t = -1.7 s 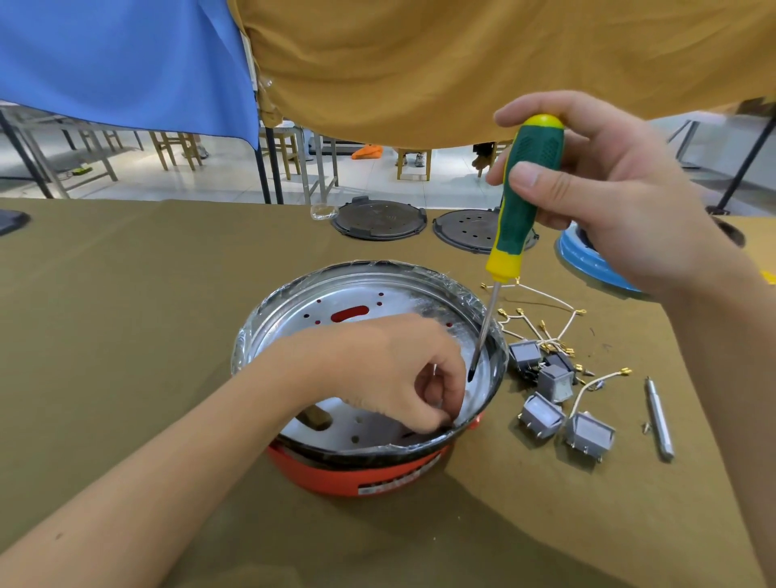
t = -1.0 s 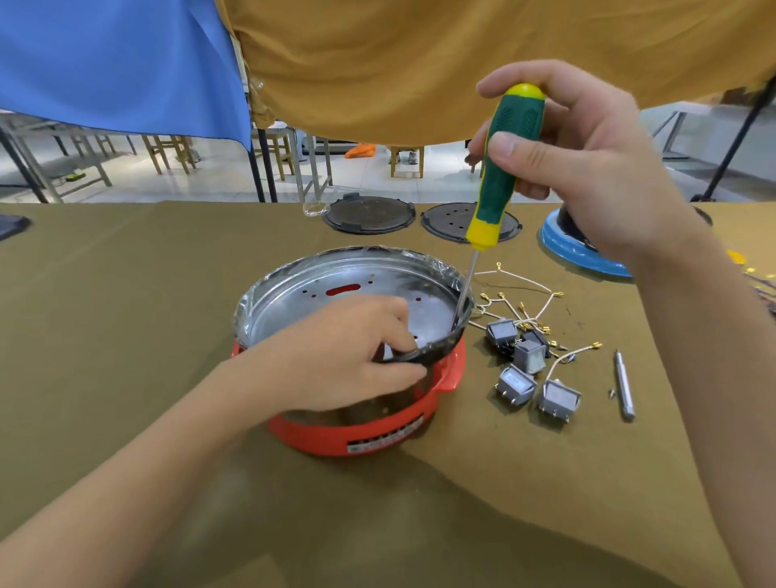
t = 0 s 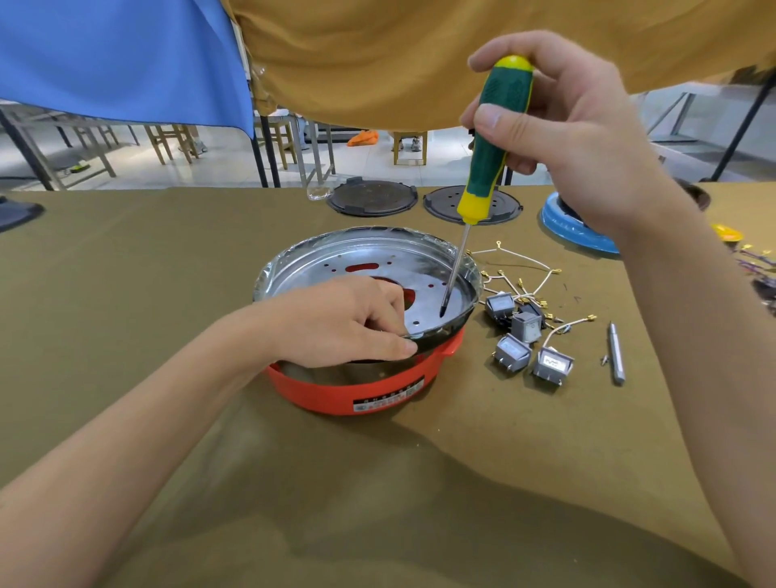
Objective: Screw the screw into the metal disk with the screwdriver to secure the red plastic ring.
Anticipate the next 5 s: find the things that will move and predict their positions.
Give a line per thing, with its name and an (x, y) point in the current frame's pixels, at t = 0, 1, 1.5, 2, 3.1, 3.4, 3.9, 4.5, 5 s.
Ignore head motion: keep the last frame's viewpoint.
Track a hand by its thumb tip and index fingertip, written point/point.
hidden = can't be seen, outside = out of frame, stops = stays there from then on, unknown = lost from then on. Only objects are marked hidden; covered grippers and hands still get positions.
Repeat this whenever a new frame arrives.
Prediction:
green and yellow screwdriver: (481, 187) (478, 177) (474, 176) (475, 177) (451, 206) (447, 207) (434, 219) (426, 226) (424, 224)
perforated metal disk: (369, 292) (369, 289) (370, 289) (372, 296) (356, 302) stops
small dark screw: (441, 314) (439, 307) (437, 306) (437, 307) (422, 334) (415, 338) (409, 343) (401, 341) (406, 346)
left hand: (414, 347)/(360, 355) (410, 345)/(360, 359) (417, 349)/(369, 365) (419, 362)/(381, 378) (424, 369)/(409, 373) (422, 372)/(395, 379) (418, 367)/(396, 383) (417, 385)/(391, 381) (414, 377)/(383, 387)
right hand: (474, 115)/(470, 75) (472, 106)/(468, 66) (470, 102)/(466, 62) (469, 101)/(466, 60) (440, 133)/(430, 95) (439, 128)/(427, 94) (423, 148)/(407, 110) (382, 178)/(406, 151) (387, 153)/(390, 145)

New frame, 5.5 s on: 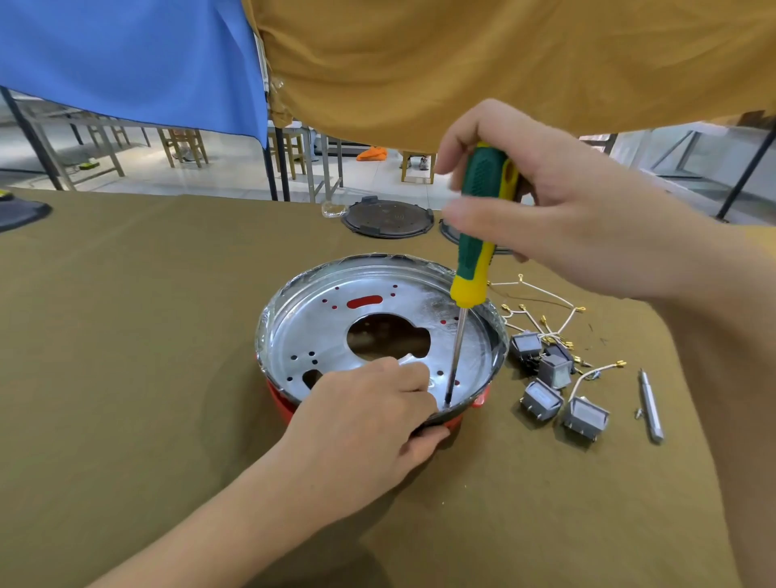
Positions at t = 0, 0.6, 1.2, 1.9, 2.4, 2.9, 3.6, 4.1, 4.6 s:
green and yellow screwdriver: (472, 272) (473, 268) (468, 270) (470, 273) (492, 274) (474, 271) (486, 269) stops
left hand: (443, 435)/(407, 433) (444, 425)/(407, 433) (444, 427)/(407, 433) (445, 426)/(405, 432) (447, 427)/(411, 433) (447, 427)/(408, 432) (446, 430)/(405, 434) (455, 442)/(412, 433) (430, 441)/(412, 355)
right hand: (437, 203)/(441, 187) (452, 193)/(450, 180) (447, 159)/(442, 183) (442, 190)/(446, 187) (456, 182)/(478, 195) (453, 169)/(448, 184) (441, 175)/(479, 189) (460, 181)/(456, 184) (475, 202)/(446, 176)

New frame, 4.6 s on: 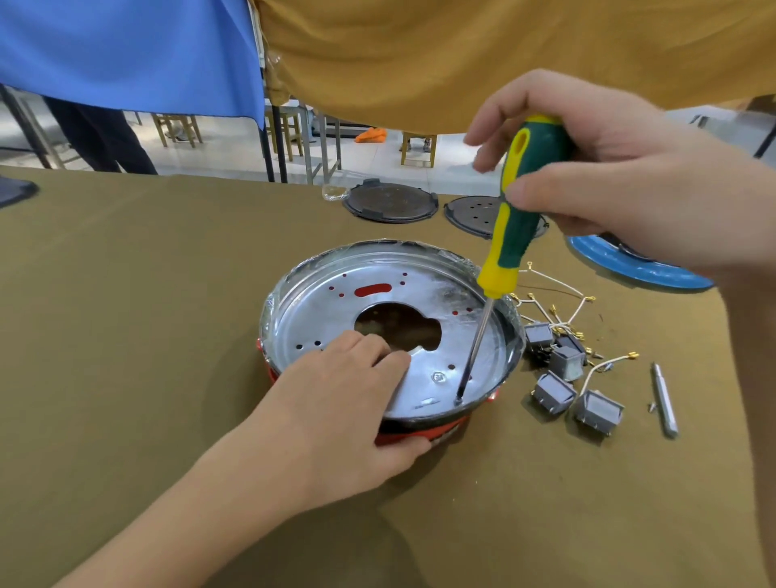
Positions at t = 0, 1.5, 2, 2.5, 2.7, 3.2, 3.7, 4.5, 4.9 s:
green and yellow screwdriver: (506, 257) (501, 264) (503, 261) (508, 264) (512, 267) (513, 260) (504, 263) (556, 283) (519, 311)
perforated metal disk: (392, 332) (391, 337) (390, 336) (390, 333) (389, 333) (388, 334) (392, 337) (400, 304) (343, 232)
red plastic ring: (388, 430) (388, 430) (388, 430) (388, 430) (388, 430) (388, 430) (388, 430) (341, 414) (261, 311)
small dark screw: (457, 401) (472, 412) (472, 408) (472, 408) (473, 407) (466, 407) (465, 410) (473, 420) (413, 311)
left hand: (443, 437)/(421, 346) (445, 442)/(412, 379) (445, 440)/(413, 379) (447, 434)/(417, 372) (446, 432)/(417, 368) (455, 429)/(416, 359) (334, 259)/(302, 245) (299, 280)/(312, 258) (266, 247)/(242, 183)
right hand: (501, 182)/(469, 153) (440, 202)/(484, 162) (452, 177)/(493, 164) (484, 200)/(479, 169) (478, 217)/(502, 183) (464, 203)/(498, 176) (461, 209)/(477, 183) (524, 245)/(541, 209) (535, 336)/(530, 307)

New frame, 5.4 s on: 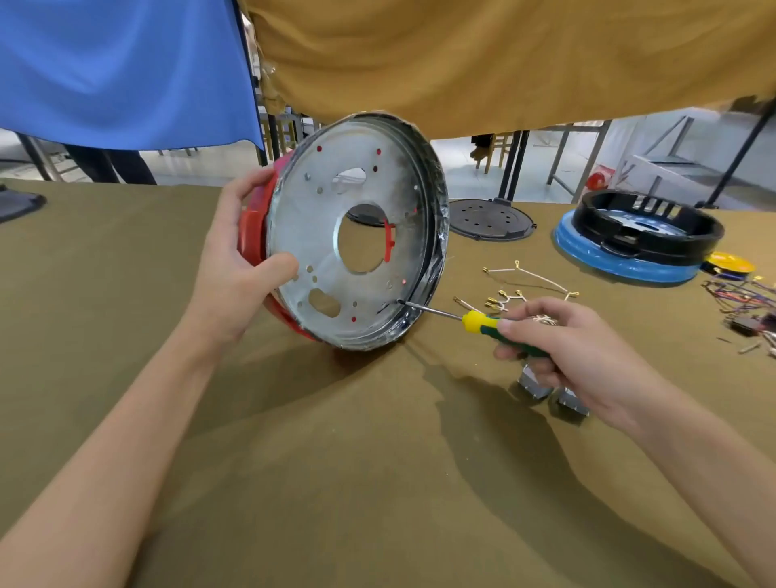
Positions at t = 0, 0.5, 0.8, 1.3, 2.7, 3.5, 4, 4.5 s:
green and yellow screwdriver: (480, 325) (472, 327) (469, 323) (466, 323) (462, 326) (467, 331) (460, 333) (471, 311)
perforated metal disk: (356, 233) (351, 231) (335, 226) (334, 227) (397, 215) (396, 236) (407, 229) (387, 236)
red plastic ring: (264, 249) (256, 243) (229, 236) (227, 236) (303, 242) (304, 245) (318, 251) (311, 246)
left hand: (293, 263)/(280, 173) (291, 271)/(279, 176) (269, 268)/(252, 181) (268, 268)/(253, 177) (229, 211)/(237, 256) (261, 222)/(274, 248) (300, 271)/(349, 241) (285, 251)/(338, 244)
right hand: (497, 326)/(501, 321) (478, 324)/(475, 336) (481, 351)/(497, 341) (478, 345)/(475, 324) (479, 351)/(471, 329) (478, 351)/(465, 326) (471, 350)/(455, 323) (480, 330)/(471, 335)

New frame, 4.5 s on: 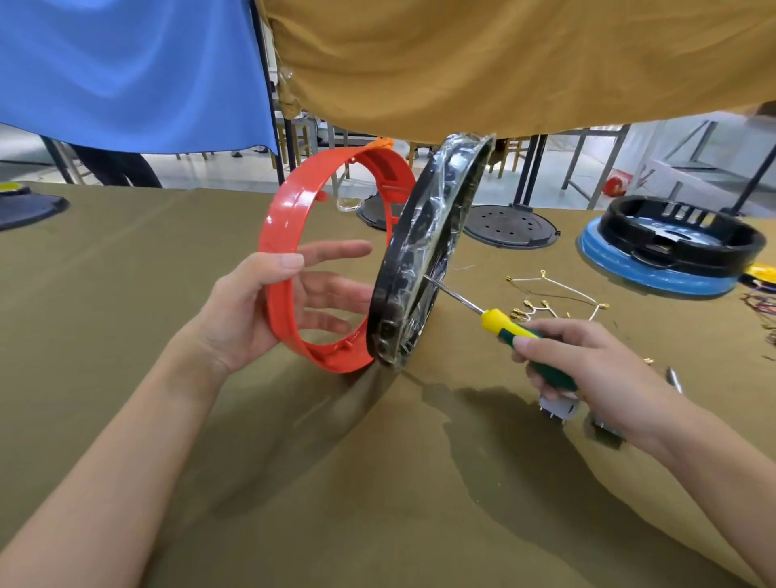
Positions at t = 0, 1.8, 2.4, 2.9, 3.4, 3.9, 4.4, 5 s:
green and yellow screwdriver: (502, 325) (526, 350) (517, 346) (506, 350) (521, 307) (516, 260) (519, 265) (519, 253)
perforated metal disk: (429, 249) hidden hidden (330, 321) (403, 361) (469, 335) (495, 330) (372, 320)
red plastic ring: (339, 256) hidden hidden (253, 197) (320, 278) (350, 314) (361, 340) (368, 393)
small dark screw: hidden (423, 326) (415, 326) (408, 330) (429, 298) (441, 272) stops
right hand: (511, 344)/(502, 350) (545, 370)/(528, 357) (549, 375)/(515, 349) (535, 375)/(507, 352) (548, 327)/(521, 306) (535, 267)/(514, 258) (534, 275)/(517, 257) (531, 262)/(521, 242)

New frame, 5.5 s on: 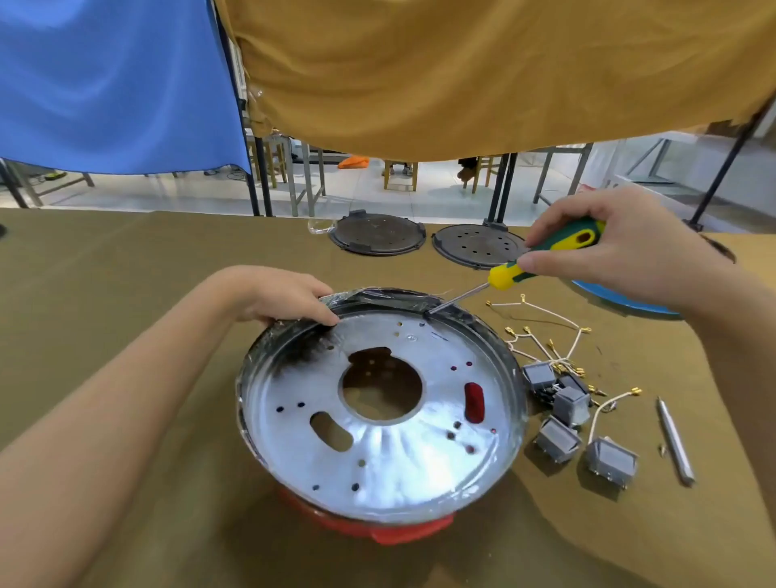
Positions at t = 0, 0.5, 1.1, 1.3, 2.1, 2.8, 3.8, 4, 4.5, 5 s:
green and yellow screwdriver: (512, 273) (512, 272) (496, 256) (476, 240) (452, 232) (439, 225) (447, 228) (450, 237) stops
perforated metal disk: (382, 400) (389, 401) (384, 401) (383, 399) (388, 396) (397, 395) (400, 393) (401, 394) (404, 393) (409, 392)
red plastic ring: (373, 519) (383, 526) (395, 530) stops
left hand: (339, 322)/(346, 326) (339, 321)/(344, 325) (342, 318)/(337, 329) (343, 317)/(333, 331) (342, 316)/(326, 330) (341, 320)/(324, 331) (337, 320)/(318, 334) stops
right hand: (519, 261)/(529, 251) (519, 257)/(527, 254) (492, 237)/(504, 233) (465, 219)/(477, 213) (439, 188)/(467, 195) (439, 195)/(428, 178) (436, 185)/(442, 180) (440, 180)/(471, 188) (435, 184)/(468, 192) (436, 186)/(464, 187)

